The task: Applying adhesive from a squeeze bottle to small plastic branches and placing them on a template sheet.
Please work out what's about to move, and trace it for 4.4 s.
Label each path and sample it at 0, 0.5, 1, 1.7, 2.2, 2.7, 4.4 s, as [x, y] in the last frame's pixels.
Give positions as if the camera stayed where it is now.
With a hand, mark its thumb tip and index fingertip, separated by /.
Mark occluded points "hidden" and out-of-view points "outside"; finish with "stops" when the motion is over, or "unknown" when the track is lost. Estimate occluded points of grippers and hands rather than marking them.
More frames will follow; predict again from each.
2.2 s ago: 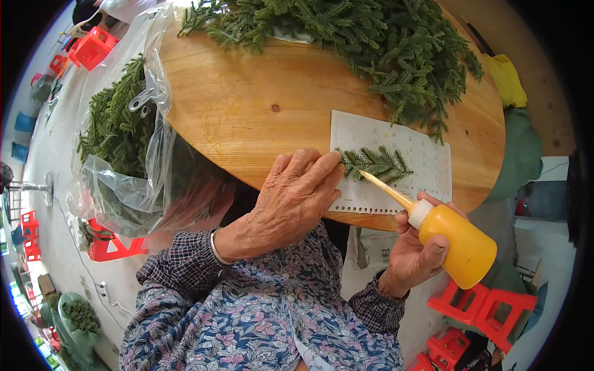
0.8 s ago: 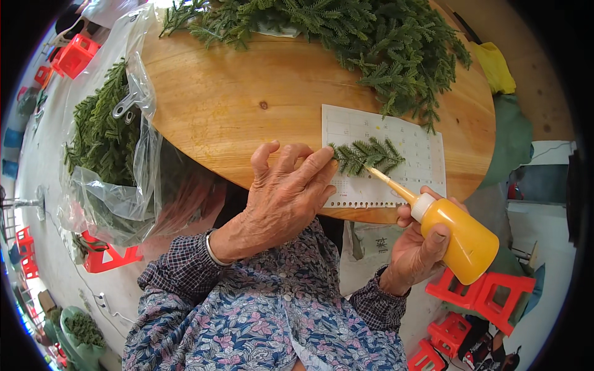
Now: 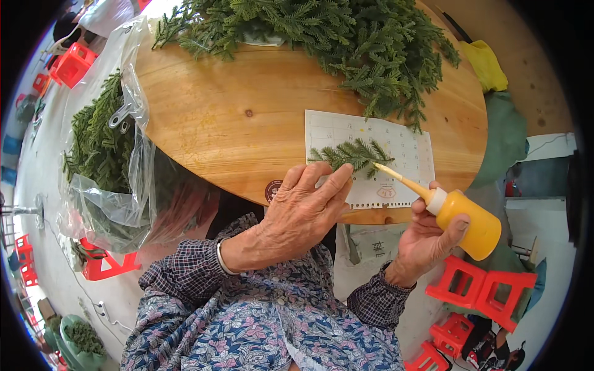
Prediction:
yellow glue squeeze bottle: [462, 220] [454, 204] [463, 201] [473, 195] [461, 200] [458, 197] [469, 191]
left hand: [334, 206]/[344, 183] [329, 204]/[341, 182] [333, 205]/[341, 184] [336, 205]/[353, 179] [339, 199]/[364, 173] [335, 199]/[360, 176] unknown
right hand: [467, 219]/[458, 190] [438, 199]/[448, 172] [443, 191]/[456, 169] [481, 192]/[468, 171] [466, 199]/[453, 176] [461, 195]/[448, 172] [470, 184]/[459, 174]

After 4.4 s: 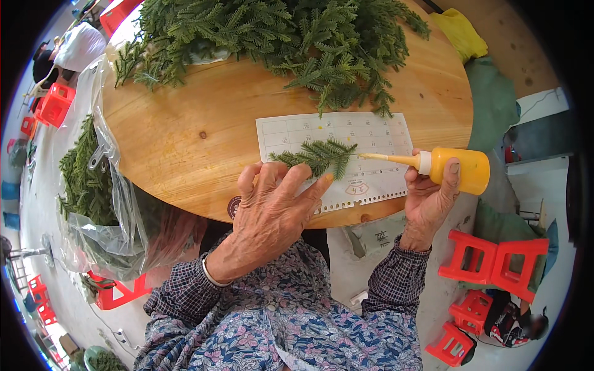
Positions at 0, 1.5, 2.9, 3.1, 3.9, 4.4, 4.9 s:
yellow glue squeeze bottle: [454, 169] [450, 152] [458, 152] [457, 150] [455, 154] [456, 158] [458, 162]
green plastic fir sprig: [317, 157] [317, 157] [317, 157] [316, 142] hidden hidden hidden
green plastic fir sprig: hidden hidden hidden hidden hidden [163, 59] [121, 69]
right hand: [454, 162]/[440, 151] [452, 144]/[434, 141] [462, 145]/[442, 141] [461, 141]/[440, 137] [457, 145]/[435, 138] [459, 146]/[440, 137] [461, 153]/[444, 143]

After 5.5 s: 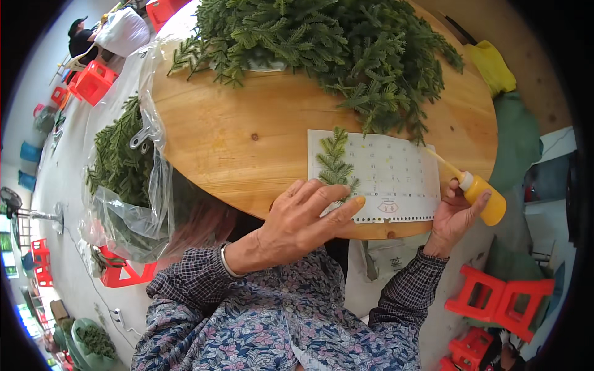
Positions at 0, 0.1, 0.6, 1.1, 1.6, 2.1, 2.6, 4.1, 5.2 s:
yellow glue squeeze bottle: [481, 197] [481, 198] [470, 210] [466, 220] [454, 202] [449, 201] [434, 190] [435, 213] [428, 226]
green plastic fir sprig: [335, 164] [336, 163] [345, 173] [350, 173] [357, 172] stops
left hand: [344, 215]/[355, 202] [349, 221]/[356, 203] [334, 174]/[334, 159] [334, 176]/[336, 155] [338, 174]/[345, 151] [337, 175]/[345, 155] [335, 176]/[348, 157] [334, 177]/[335, 168] [333, 176]/[340, 164]
right hand: [489, 194]/[473, 176] [490, 196]/[476, 176] [477, 221]/[462, 180] [469, 226]/[465, 177] [439, 190]/[449, 165] [423, 189]/[445, 165] [394, 178]/[426, 154] [392, 197]/[426, 175] [382, 209]/[417, 184]

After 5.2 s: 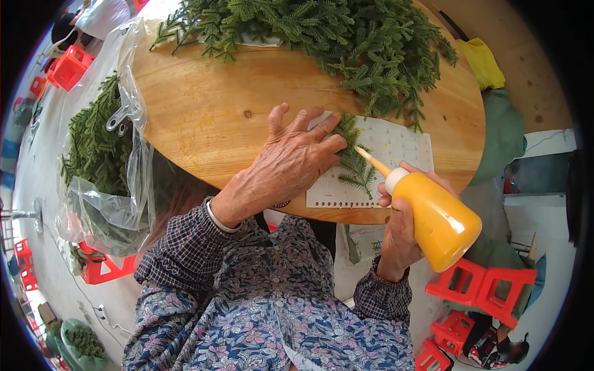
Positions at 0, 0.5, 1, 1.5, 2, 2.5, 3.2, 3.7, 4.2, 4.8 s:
yellow glue squeeze bottle: [432, 215] [435, 215] [440, 229] [438, 238] [440, 247] [440, 257] [437, 265] [433, 273] [449, 266] [445, 241]
green plastic fir sprig: [354, 156] [354, 156] [354, 156] [354, 156] [354, 156] [354, 156] [354, 156] [354, 156] [362, 140] hidden
left hand: [328, 159]/[336, 147] [331, 160]/[333, 149] [333, 160]/[334, 149] [333, 158]/[336, 148] [333, 158]/[336, 147] [335, 158]/[337, 147] [333, 156]/[337, 146] [334, 157]/[337, 148] [324, 127]/[332, 119] [149, 59]/[151, 51]
right hand: [387, 196]/[419, 171] [390, 199]/[421, 174] [402, 217]/[432, 186] [408, 229]/[435, 195] [424, 240]/[439, 205] [419, 253]/[444, 221] [424, 262]/[442, 233] [424, 270]/[439, 242] [449, 262]/[448, 236] [446, 236]/[443, 215]

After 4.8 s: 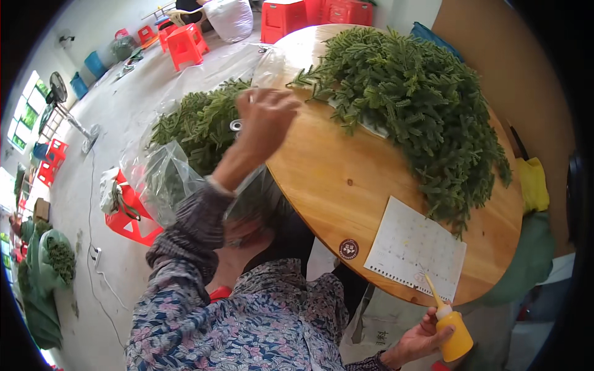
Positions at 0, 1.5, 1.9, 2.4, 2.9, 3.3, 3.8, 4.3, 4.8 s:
yellow glue squeeze bottle: [452, 332] [459, 342] [457, 335] [458, 308] [450, 281] [450, 285] [450, 289] [451, 295] [452, 300]
left hand: [291, 108]/[293, 102] [390, 242]/[376, 232] [390, 248]/[383, 226] [380, 253]/[384, 226] [376, 254]/[383, 231] stops
right hand: [454, 327]/[457, 312] [460, 344]/[471, 320] [457, 340]/[468, 312] [451, 308]/[467, 281] [434, 271]/[455, 254] unknown

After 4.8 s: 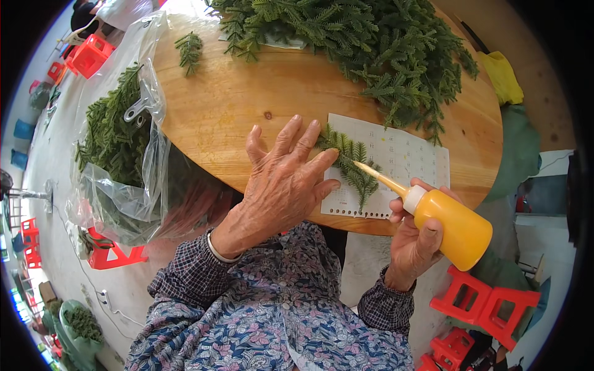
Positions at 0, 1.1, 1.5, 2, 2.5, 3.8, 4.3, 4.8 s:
yellow glue squeeze bottle: [448, 225] [451, 234] [454, 241] [453, 249] [451, 261] [428, 299] [404, 316] [396, 323]
right hand: [427, 219]/[445, 186] [434, 229]/[452, 197] [435, 234]/[453, 204] [432, 244]/[453, 211] [424, 258]/[454, 220] [389, 295]/[437, 254] [355, 301]/[412, 260] [346, 309]/[407, 269]

